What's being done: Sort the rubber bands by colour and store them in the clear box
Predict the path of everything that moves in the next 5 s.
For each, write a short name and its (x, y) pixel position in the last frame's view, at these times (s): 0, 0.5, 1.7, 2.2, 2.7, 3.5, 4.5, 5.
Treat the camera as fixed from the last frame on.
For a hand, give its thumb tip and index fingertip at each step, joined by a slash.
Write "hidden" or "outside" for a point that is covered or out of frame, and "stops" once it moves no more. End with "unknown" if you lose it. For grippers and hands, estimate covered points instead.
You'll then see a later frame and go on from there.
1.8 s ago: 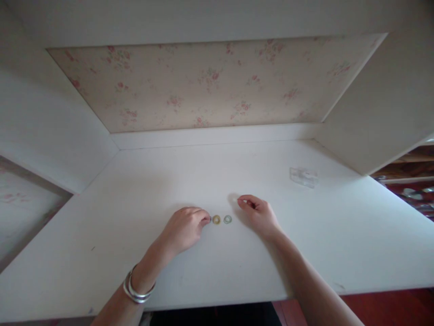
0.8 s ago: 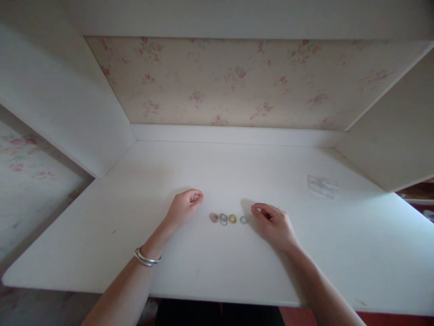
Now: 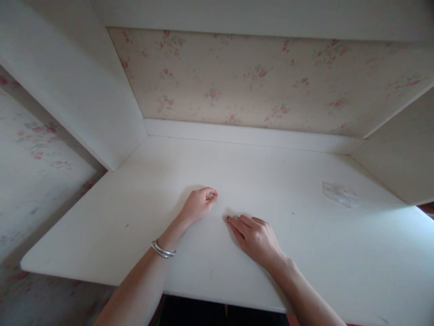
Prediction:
clear plastic compartment box: (340, 195) (340, 195) (340, 195) (334, 190) (296, 187) (231, 180) (230, 185) (232, 187)
clear plastic lid: (341, 192) (341, 192) (341, 192) (334, 187) (296, 184) (231, 177) (232, 183) (236, 184)
left hand: (218, 196)/(218, 197) (218, 196)/(218, 198) (217, 195)/(217, 197) (217, 194)/(217, 196) (217, 194)/(217, 196) (213, 195)/(216, 192) (232, 199)/(228, 173) (232, 200)/(228, 174)
right hand: (234, 225)/(227, 220) (242, 224)/(234, 218) (342, 194)/(356, 189) (325, 191)/(338, 188) unknown

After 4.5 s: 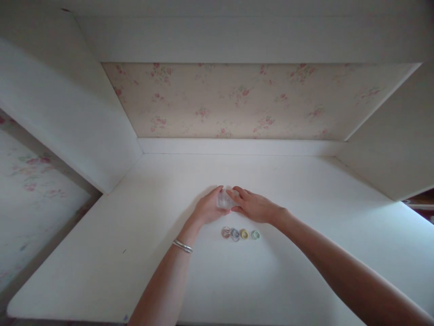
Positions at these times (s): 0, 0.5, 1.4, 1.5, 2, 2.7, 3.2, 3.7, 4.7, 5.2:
clear plastic compartment box: (226, 199) (227, 201) (233, 201) (234, 201) (242, 206) stops
clear plastic lid: (227, 197) (231, 197) (261, 187) (262, 192) (262, 198) stops
left hand: (229, 212)/(223, 187) (229, 214)/(223, 187) (229, 212)/(224, 190) (230, 213)/(224, 190) (225, 213)/(223, 207) (231, 234)/(232, 233) (230, 233)/(229, 236) (227, 227)/(226, 232) (229, 225)/(226, 230) (225, 207)/(223, 209)
right hand: (234, 209)/(227, 192) (237, 210)/(229, 186) (279, 191)/(273, 193) (277, 192)/(272, 193) (276, 198)/(273, 199) (250, 208)/(245, 209) (243, 212)/(238, 207) (244, 214)/(240, 217) (241, 222)/(238, 226) (230, 235)/(227, 238)

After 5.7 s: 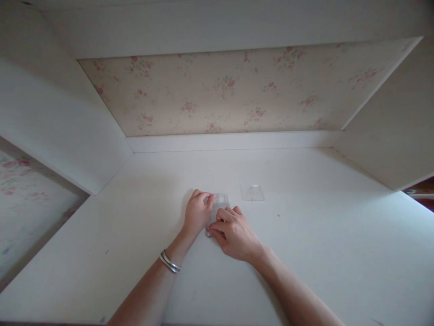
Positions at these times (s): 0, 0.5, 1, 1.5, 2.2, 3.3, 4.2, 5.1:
pink rubber band: (209, 233) (225, 200) (216, 198) hidden hidden hidden hidden hidden
pink rubber band: hidden hidden hidden hidden (209, 233) (208, 231) (217, 196) hidden
left hand: (213, 195)/(213, 198) (207, 216)/(207, 220) (208, 237)/(211, 241) (209, 236)/(213, 239) (206, 213)/(208, 213) (200, 210)/(204, 209) (212, 234)/(212, 233) (206, 223)/(210, 227)
right hand: (213, 231)/(212, 235) (228, 201)/(224, 200) (220, 200)/(217, 200) (230, 197)/(227, 199) (217, 220)/(215, 224) (211, 231)/(211, 236) (221, 197)/(218, 195) (233, 195)/(230, 196)

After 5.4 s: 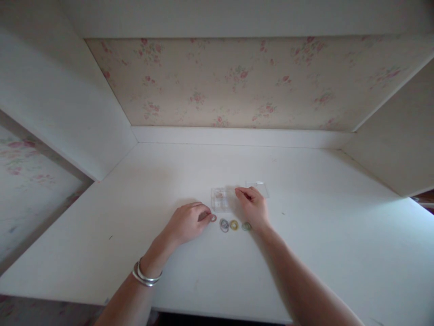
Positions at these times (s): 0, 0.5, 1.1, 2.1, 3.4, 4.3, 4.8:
pink rubber band: (213, 218) (212, 217) (213, 193) hidden hidden hidden hidden
pink rubber band: hidden hidden (212, 219) (210, 219) (213, 217) (217, 196) hidden
left hand: (213, 216)/(211, 217) (213, 215)/(212, 219) (213, 191)/(212, 193) (206, 210)/(206, 217) (213, 217)/(212, 225) (217, 193)/(218, 194) (218, 210)/(221, 211)
right hand: (238, 191)/(234, 192) (238, 192)/(233, 194) (238, 191)/(233, 194) (216, 221)/(216, 227) (230, 191)/(228, 192) (233, 203)/(228, 200) (237, 202)/(231, 195)

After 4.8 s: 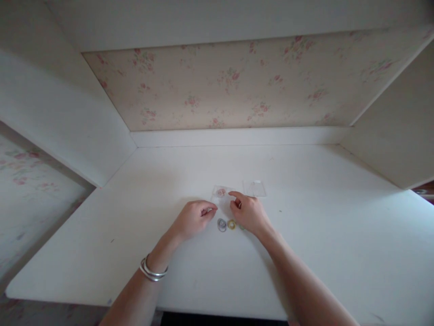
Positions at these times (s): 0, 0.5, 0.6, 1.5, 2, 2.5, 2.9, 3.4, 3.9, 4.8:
blue-grey rubber band: (222, 227) (222, 227) (222, 227) (218, 224) (219, 220) (218, 220) (220, 219) (226, 197) (227, 194) hidden
blue-grey rubber band: hidden hidden hidden hidden hidden hidden hidden (221, 221) (221, 220) (226, 191)
left hand: (215, 210)/(218, 210) (222, 231)/(224, 229) (221, 231)/(224, 231) (212, 225)/(217, 232) (217, 224)/(217, 224) (220, 226)/(219, 226) (219, 222)/(212, 233) (218, 225)/(216, 233) (219, 219)/(224, 221) (227, 194)/(225, 197)
right hand: (234, 202)/(228, 194) (235, 204)/(228, 195) (234, 204)/(229, 198) (224, 229)/(222, 236) (224, 216)/(223, 223) (223, 220)/(221, 228) (223, 215)/(223, 223) (231, 197)/(229, 200) (233, 192)/(231, 194) (242, 188)/(238, 190)

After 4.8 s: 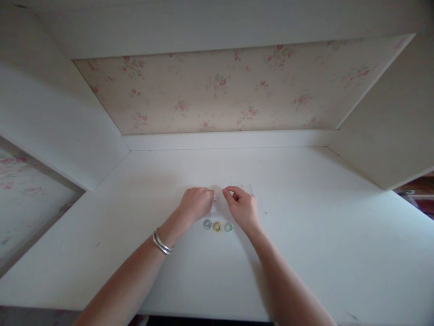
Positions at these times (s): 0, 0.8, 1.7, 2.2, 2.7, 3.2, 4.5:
blue-grey rubber band: (207, 225) (207, 223) (210, 203) (216, 198) (214, 201) hidden hidden
blue-grey rubber band: hidden hidden (205, 221) (207, 222) (206, 220) (213, 199) hidden
left hand: (213, 196)/(212, 200) (191, 214)/(199, 217) (195, 218)/(203, 219) (204, 226)/(208, 228) (204, 221)/(207, 223) (209, 201)/(211, 202) (193, 209)/(197, 212)
right hand: (226, 190)/(223, 192) (213, 223)/(210, 226) (213, 205)/(210, 207) (220, 195)/(218, 195) (219, 195)/(216, 195) (223, 192)/(220, 194) (208, 219)/(207, 226)

